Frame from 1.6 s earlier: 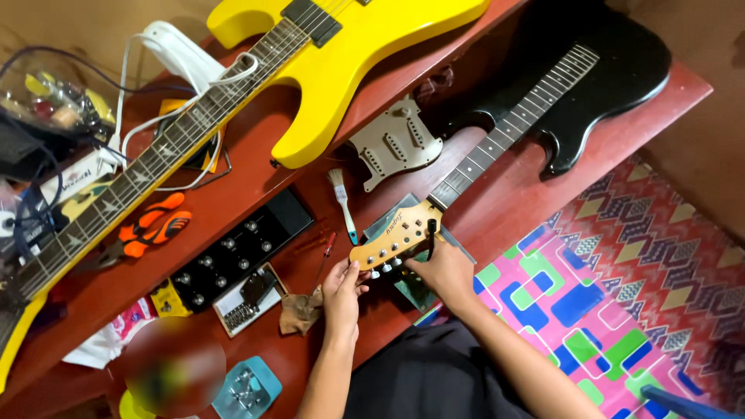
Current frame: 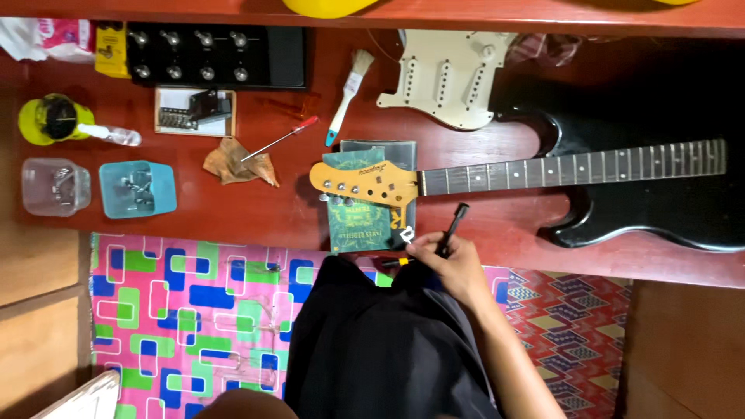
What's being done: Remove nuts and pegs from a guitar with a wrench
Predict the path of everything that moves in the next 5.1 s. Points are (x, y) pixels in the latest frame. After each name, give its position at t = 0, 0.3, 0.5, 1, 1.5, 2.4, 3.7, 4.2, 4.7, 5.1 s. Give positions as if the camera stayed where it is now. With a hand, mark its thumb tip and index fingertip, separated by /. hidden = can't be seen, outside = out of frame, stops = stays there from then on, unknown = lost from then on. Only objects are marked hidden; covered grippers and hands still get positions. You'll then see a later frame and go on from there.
black Y-shaped socket wrench: (441, 248) (433, 250) (379, 247) (148, 223) (204, 252) (348, 176) (336, 190) (356, 197) (359, 191) (362, 186)
guitar neck with wooden headstock: (518, 175) (518, 175) (518, 175) (518, 175) (518, 175) (504, 176) (476, 177) (476, 177) (507, 179) (521, 180)
chrome tuning peg: (407, 236) (400, 238) (342, 245) (99, 220) (143, 192) hidden hidden hidden hidden hidden
right hand: (411, 249)/(414, 248) (407, 251)/(409, 250) (355, 254)/(355, 251) (138, 224)/(155, 229) (225, 260)/(234, 257) (361, 195)/(361, 173) (338, 194)/(347, 176) (385, 125)/(380, 135) (302, 176)/(307, 161) (411, 176)/(405, 175)

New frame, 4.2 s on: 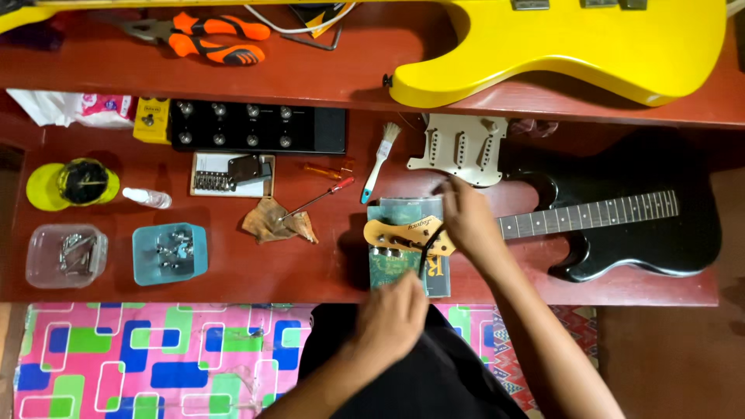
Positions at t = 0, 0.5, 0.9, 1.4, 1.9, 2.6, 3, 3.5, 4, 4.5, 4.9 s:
black Y-shaped socket wrench: (426, 247) (429, 241) (431, 236) (428, 239) (393, 230) (308, 217) (270, 237) (296, 232) (306, 228) stops
left hand: (420, 286)/(415, 295) (406, 255)/(408, 266) (422, 225)/(420, 227) (415, 264)/(423, 245) (427, 243)/(448, 224) (309, 213)/(332, 218) (278, 237)/(295, 237) (308, 262)/(319, 241) (310, 260)/(319, 227) (410, 252)/(412, 241) (404, 248)/(408, 246)
right hand: (444, 185)/(432, 193) (375, 231)/(378, 217) (466, 227)/(457, 226) (455, 190)/(443, 189) (436, 240)/(444, 207) (402, 248)/(406, 246) (396, 249)/(413, 233) (399, 245)/(410, 229) (397, 258)/(408, 261) stops

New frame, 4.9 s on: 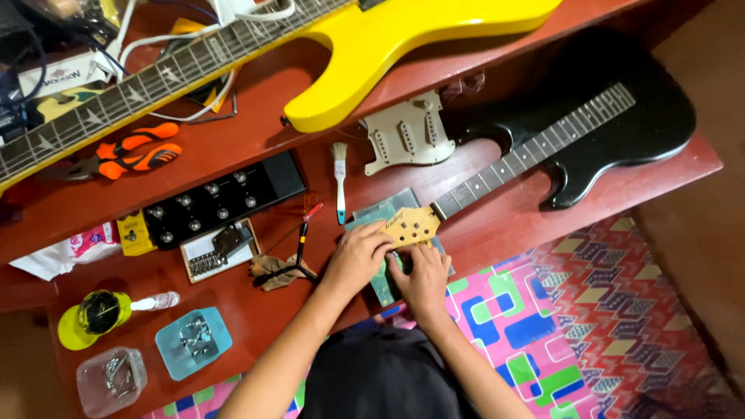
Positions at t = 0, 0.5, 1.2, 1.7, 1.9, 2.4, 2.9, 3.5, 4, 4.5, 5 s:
green book: (380, 265) (380, 265) (380, 265) (359, 274) (359, 268) stops
left hand: (389, 246)/(392, 242) (397, 243)/(389, 239) (388, 243)/(392, 235) (388, 245)/(394, 239) (390, 242)/(391, 238) (386, 247)/(392, 225) (388, 243)/(388, 237) (390, 244)/(394, 234) (401, 249)/(395, 241) (399, 242)/(386, 237) (384, 249)/(391, 244)
right hand: (390, 259)/(400, 256) (389, 260)/(400, 257) (387, 257)/(397, 252) (396, 251)/(396, 248) (392, 250)/(392, 246) (394, 254)/(394, 249) (392, 256)/(390, 245) stops

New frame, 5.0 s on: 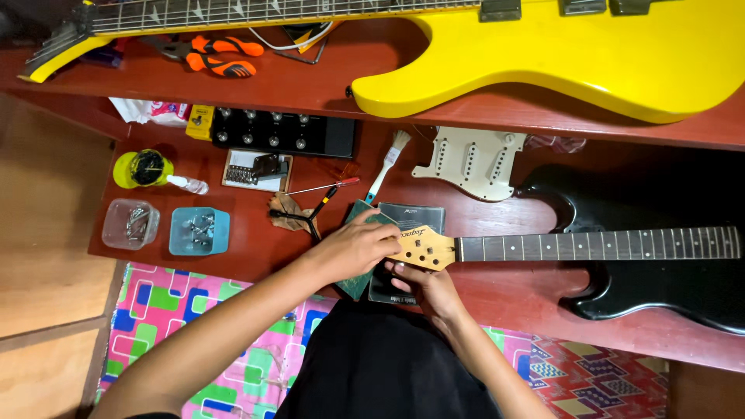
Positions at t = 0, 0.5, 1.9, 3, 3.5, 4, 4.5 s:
left hand: (387, 252)/(395, 251) (408, 253)/(398, 242) (408, 250)/(395, 236) (393, 260)/(395, 247) (394, 256)/(387, 246) stops
right hand: (391, 266)/(399, 250) (392, 269)/(401, 252) (398, 259)/(398, 257) (394, 263)/(394, 262) (399, 262)/(400, 266) (400, 263)/(399, 265) (400, 260)/(395, 261)

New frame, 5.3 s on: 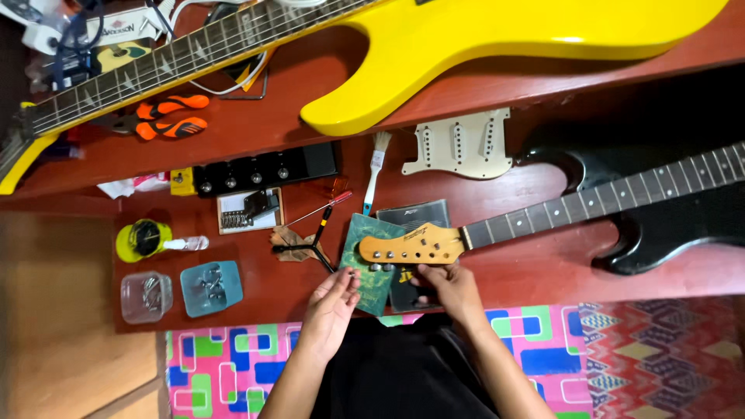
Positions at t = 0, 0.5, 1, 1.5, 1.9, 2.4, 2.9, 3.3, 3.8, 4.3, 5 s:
black Y-shaped socket wrench: (313, 246) (313, 246) (313, 246) (313, 246) (313, 246) (313, 246) (313, 246) (313, 246) (313, 246) (307, 249) (296, 254)
chrome tuning peg: (407, 275) (410, 275) (408, 270) (392, 294) (248, 309) (190, 289) (207, 288) hidden hidden hidden hidden
small metal nut: (353, 274) (314, 298) (325, 313) (309, 300) (197, 334) (152, 306) hidden hidden hidden hidden hidden
left hand: (346, 279)/(350, 268) (305, 299)/(310, 296) (320, 307)/(326, 310) (302, 303)/(307, 301) (199, 338)/(195, 335) (155, 316)/(150, 311) (180, 303)/(177, 297) (202, 290)/(206, 287) (226, 281)/(227, 283) (210, 293)/(196, 293) (353, 285)/(338, 251)
right hand: (421, 268)/(417, 270) (417, 270)/(422, 268) (415, 268)/(411, 269) (397, 296)/(396, 301) (246, 315)/(242, 303) (182, 294)/(193, 288) (204, 292)/(211, 292) (204, 296)/(202, 290) (304, 263)/(317, 242) (315, 249)/(319, 251) (481, 265)/(466, 204)

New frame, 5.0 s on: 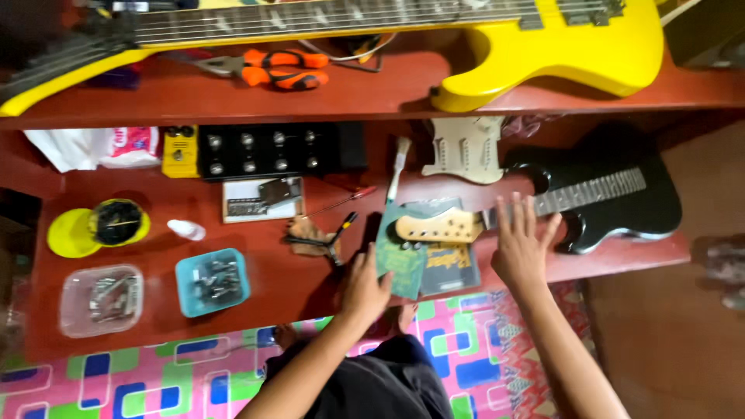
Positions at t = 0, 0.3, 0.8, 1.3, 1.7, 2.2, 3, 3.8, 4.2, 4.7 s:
black Y-shaped socket wrench: (328, 244) (328, 244) (328, 244) (328, 244) (318, 254) (336, 263) (400, 260) (401, 250) (396, 249) (416, 261)
guitar neck with wooden headstock: (526, 208) (525, 209) (531, 210) (530, 212) (530, 212) (526, 212) (544, 211) (577, 195) (554, 206) (555, 208)
green book: (402, 253) (408, 255) (441, 252) stops
left hand: (391, 276)/(372, 245) (406, 273)/(381, 250) (439, 269)/(412, 254) (347, 267)/(322, 263) (329, 263)/(318, 263) (360, 261)/(347, 280) (412, 254)/(404, 244) (424, 248)/(414, 247) (419, 247)/(410, 248) (415, 265)/(425, 288)
right hand: (504, 253)/(499, 201) (499, 230)/(491, 209) (486, 236)/(488, 216) (487, 246)/(489, 216) (412, 284)/(409, 267) (474, 245)/(456, 214) (493, 235)/(474, 213) (504, 221)/(493, 217) (490, 235)/(480, 223) (493, 263)/(480, 212)

